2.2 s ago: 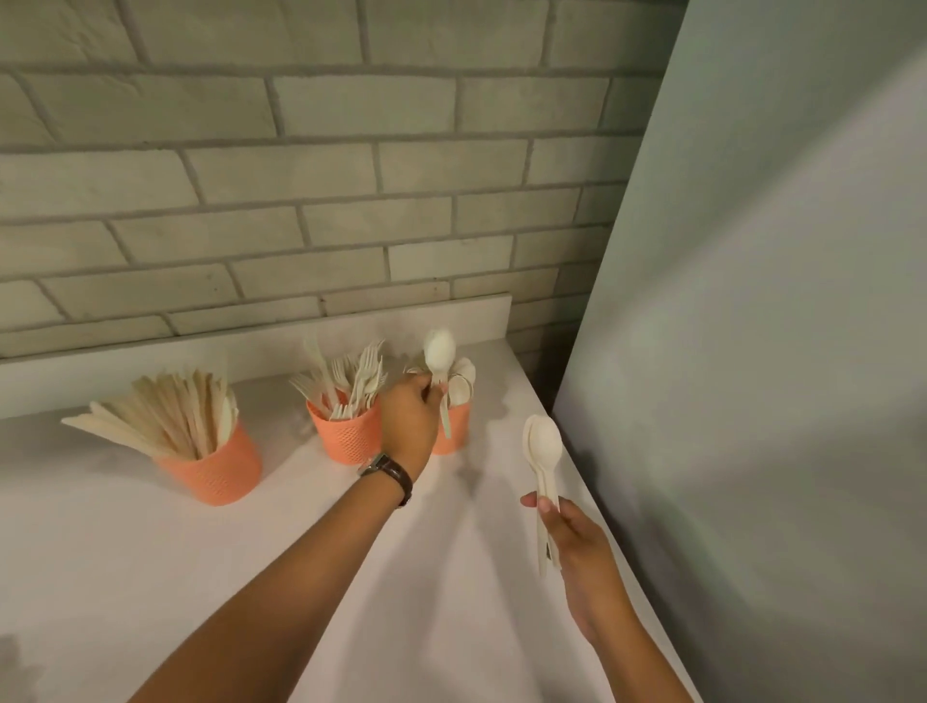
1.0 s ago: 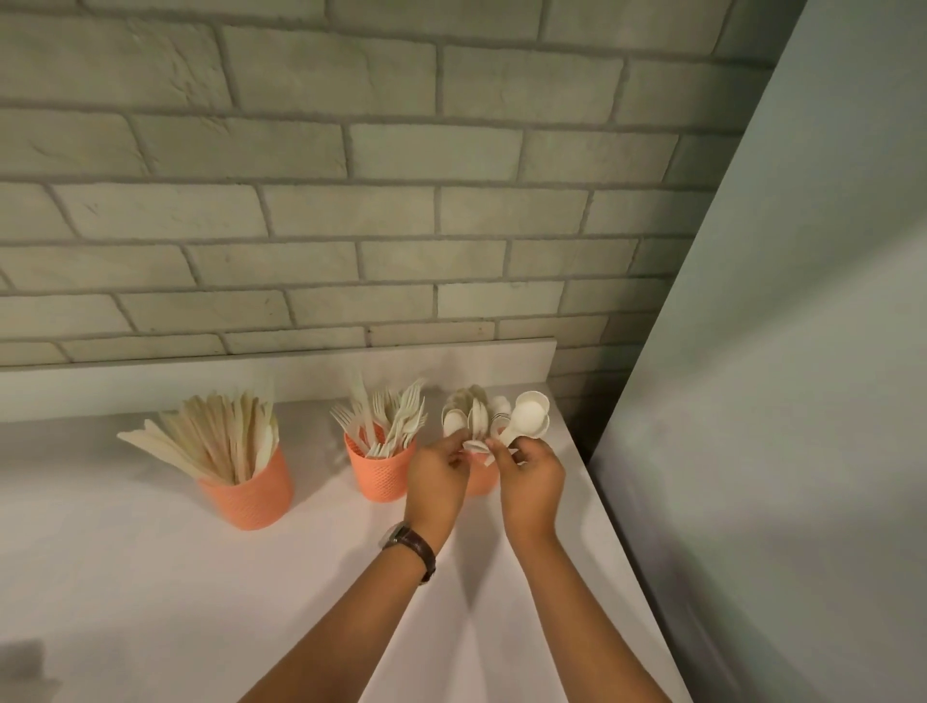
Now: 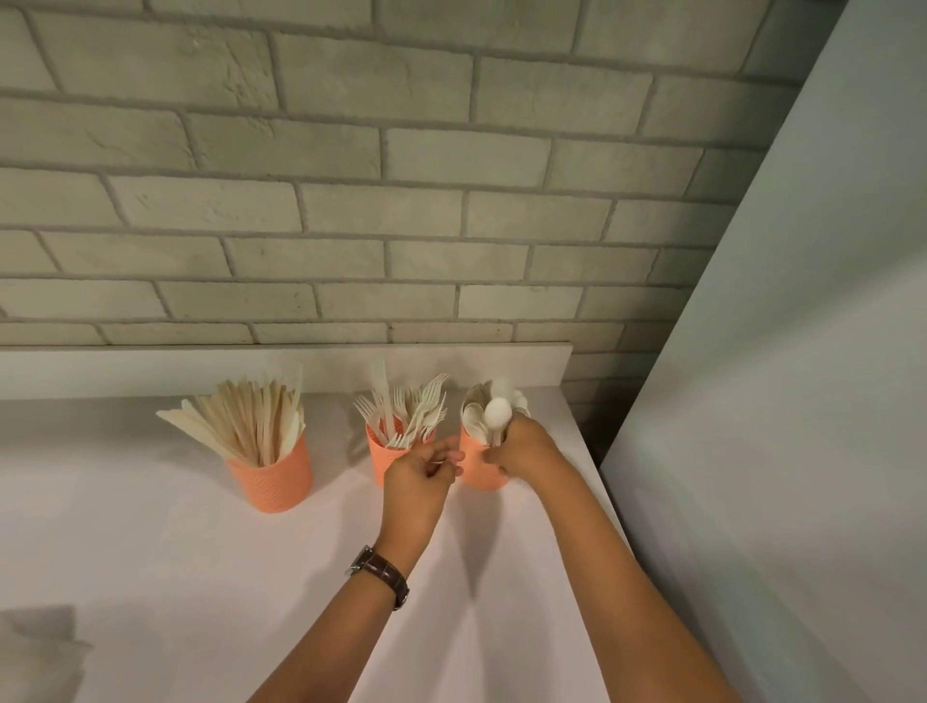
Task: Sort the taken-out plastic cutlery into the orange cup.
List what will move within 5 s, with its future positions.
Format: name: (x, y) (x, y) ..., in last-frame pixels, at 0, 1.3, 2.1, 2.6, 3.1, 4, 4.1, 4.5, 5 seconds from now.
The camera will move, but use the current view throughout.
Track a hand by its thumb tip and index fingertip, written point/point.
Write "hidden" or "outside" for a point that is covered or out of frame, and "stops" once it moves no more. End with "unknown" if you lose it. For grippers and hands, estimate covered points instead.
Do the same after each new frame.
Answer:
translucent plastic bag with black print: (38, 664) outside outside outside outside outside outside outside outside
left hand: (447, 468)/(461, 445) outside outside outside outside outside outside outside outside
right hand: (486, 450)/(500, 423) outside outside outside outside outside outside outside outside

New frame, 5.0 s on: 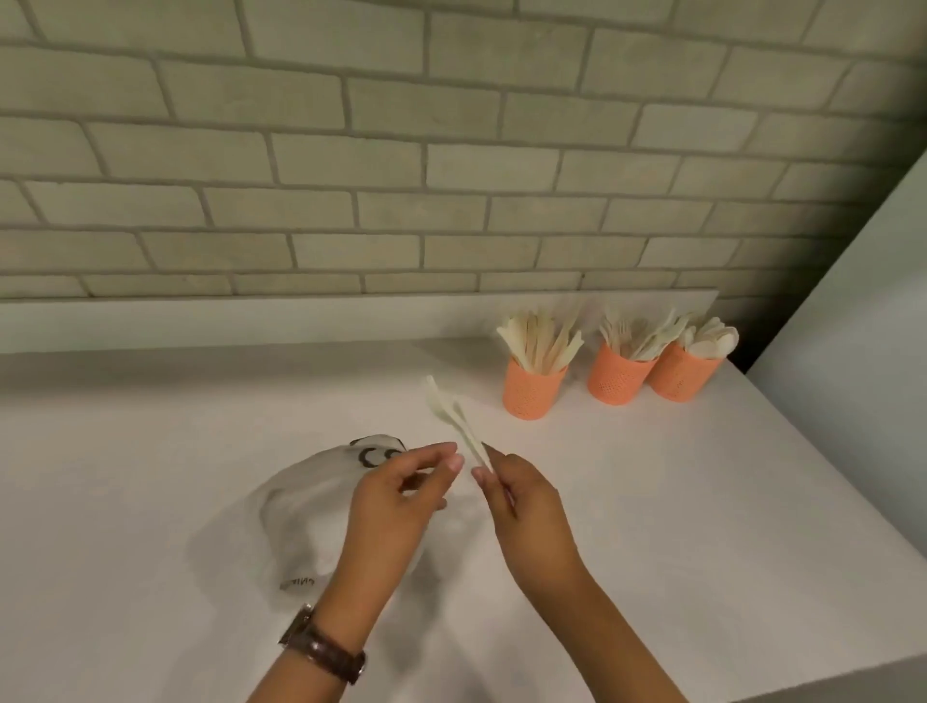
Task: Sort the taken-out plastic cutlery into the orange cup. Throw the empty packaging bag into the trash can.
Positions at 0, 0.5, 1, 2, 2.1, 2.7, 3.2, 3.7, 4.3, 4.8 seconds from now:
translucent plastic bag with black print: (322, 515) (322, 515) (322, 515) (322, 515) (322, 515) (322, 515) (342, 531) (272, 555) (624, 639) outside
white plastic forks: (462, 425) (563, 442) (630, 419) hidden hidden hidden hidden hidden hidden hidden
white plastic knife: hidden (610, 477) (759, 450) (662, 338) (621, 326) (576, 332) hidden hidden hidden hidden
left hand: (455, 458)/(460, 450) (596, 438)/(605, 441) (677, 414)/(664, 430) (612, 341)/(620, 341) (587, 361)/(602, 359) (471, 386)/(483, 386) (297, 422)/(310, 414) (114, 558)/(136, 542) (554, 634)/(575, 630) outside
right hand: (479, 464)/(461, 456) (616, 482)/(597, 455) (752, 460)/(760, 463) (660, 345)/(665, 350) (621, 330)/(620, 336) (558, 355)/(557, 342) (322, 524)/(333, 410) (296, 571)/(280, 527) outside/(694, 685) outside

